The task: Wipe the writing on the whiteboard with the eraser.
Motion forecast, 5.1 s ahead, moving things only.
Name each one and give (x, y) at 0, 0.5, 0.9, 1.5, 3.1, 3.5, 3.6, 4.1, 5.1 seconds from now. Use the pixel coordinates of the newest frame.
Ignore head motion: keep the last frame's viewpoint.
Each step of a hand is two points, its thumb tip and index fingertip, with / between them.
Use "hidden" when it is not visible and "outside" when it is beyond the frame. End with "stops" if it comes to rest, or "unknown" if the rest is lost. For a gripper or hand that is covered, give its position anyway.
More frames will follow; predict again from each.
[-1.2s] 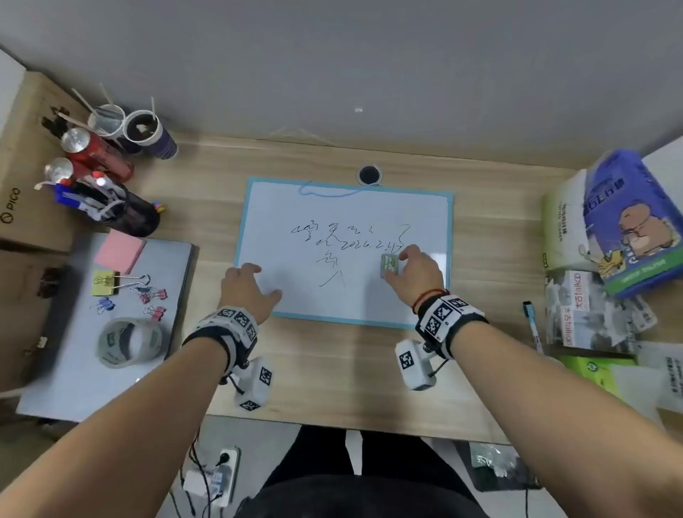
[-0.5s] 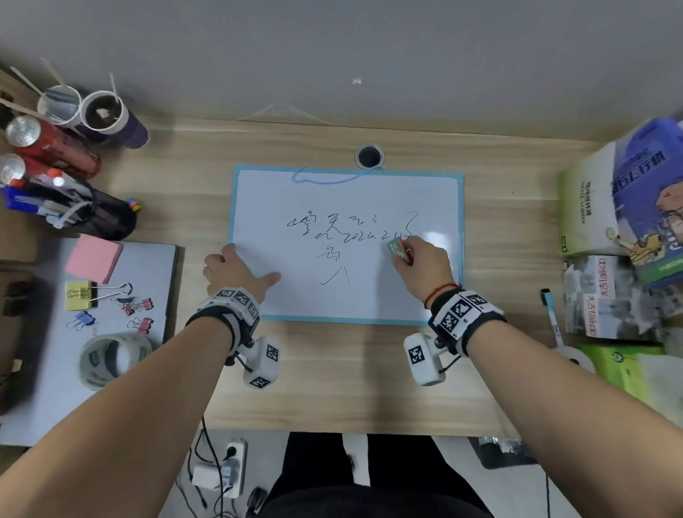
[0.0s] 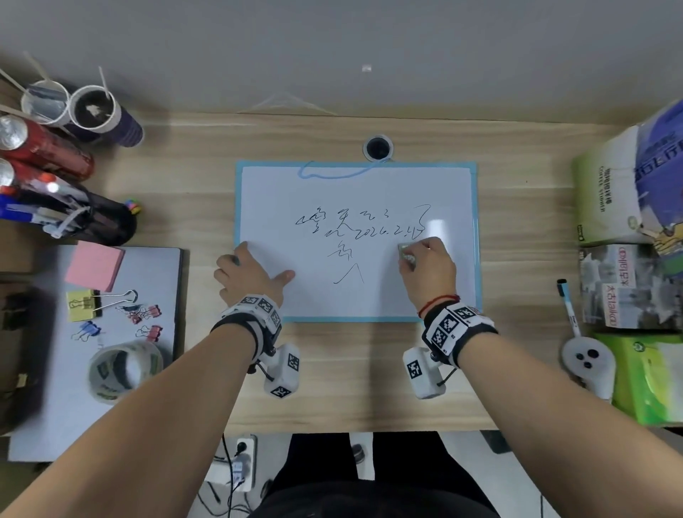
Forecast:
small green eraser: (407, 254) (364, 259) (343, 284) (364, 250) (355, 198) (340, 199) (338, 195) (310, 201) (398, 208)
left hand: (291, 272)/(244, 249) (291, 270)/(244, 247) (291, 270)/(244, 247) (291, 270)/(239, 246) (291, 268)/(233, 235) stops
right hand: (406, 261)/(409, 255) (368, 280)/(361, 270) (355, 312)/(343, 299) (366, 272)/(360, 260) (362, 214)/(361, 209) (346, 220)/(337, 210) (348, 216)/(337, 204) (327, 223)/(318, 215) (397, 224)/(398, 222)

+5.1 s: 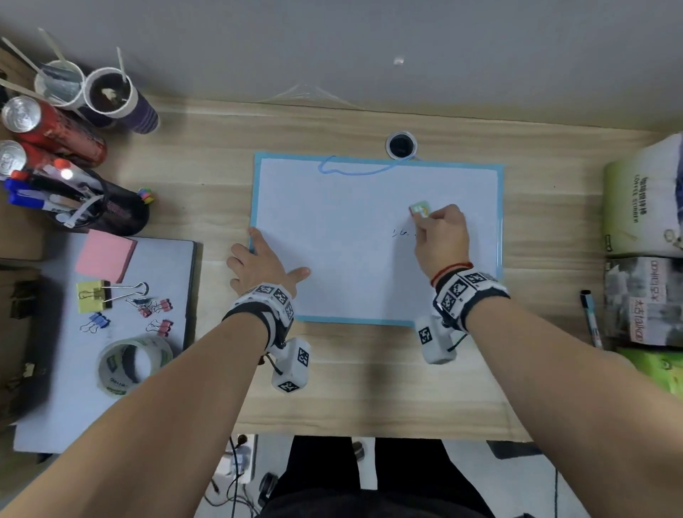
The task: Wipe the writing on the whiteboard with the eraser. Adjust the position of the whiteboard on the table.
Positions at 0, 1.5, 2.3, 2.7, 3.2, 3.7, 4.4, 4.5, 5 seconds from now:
blue-framed whiteboard: (377, 240) (375, 241) (378, 242) (380, 241) (378, 242) (377, 244) (384, 240) (386, 227) (392, 188)
small green eraser: (420, 209) (435, 206) (423, 193) (346, 234) (351, 243) (498, 244) (511, 243) (515, 231) (519, 192)
left hand: (308, 268)/(250, 230) (306, 269)/(252, 231) (307, 269)/(251, 230) (307, 268)/(250, 230) (306, 270)/(250, 229) (311, 265)/(249, 254) (319, 239)/(256, 247) (323, 229)/(259, 235) (330, 196)/(261, 190)
right hand: (418, 226)/(419, 224) (436, 222)/(437, 223) (422, 209)/(424, 208) (350, 246)/(355, 242) (364, 262)/(364, 256) (483, 255)/(503, 248) (492, 245)/(498, 260) (495, 233)/(501, 249) (500, 195)/(504, 212)

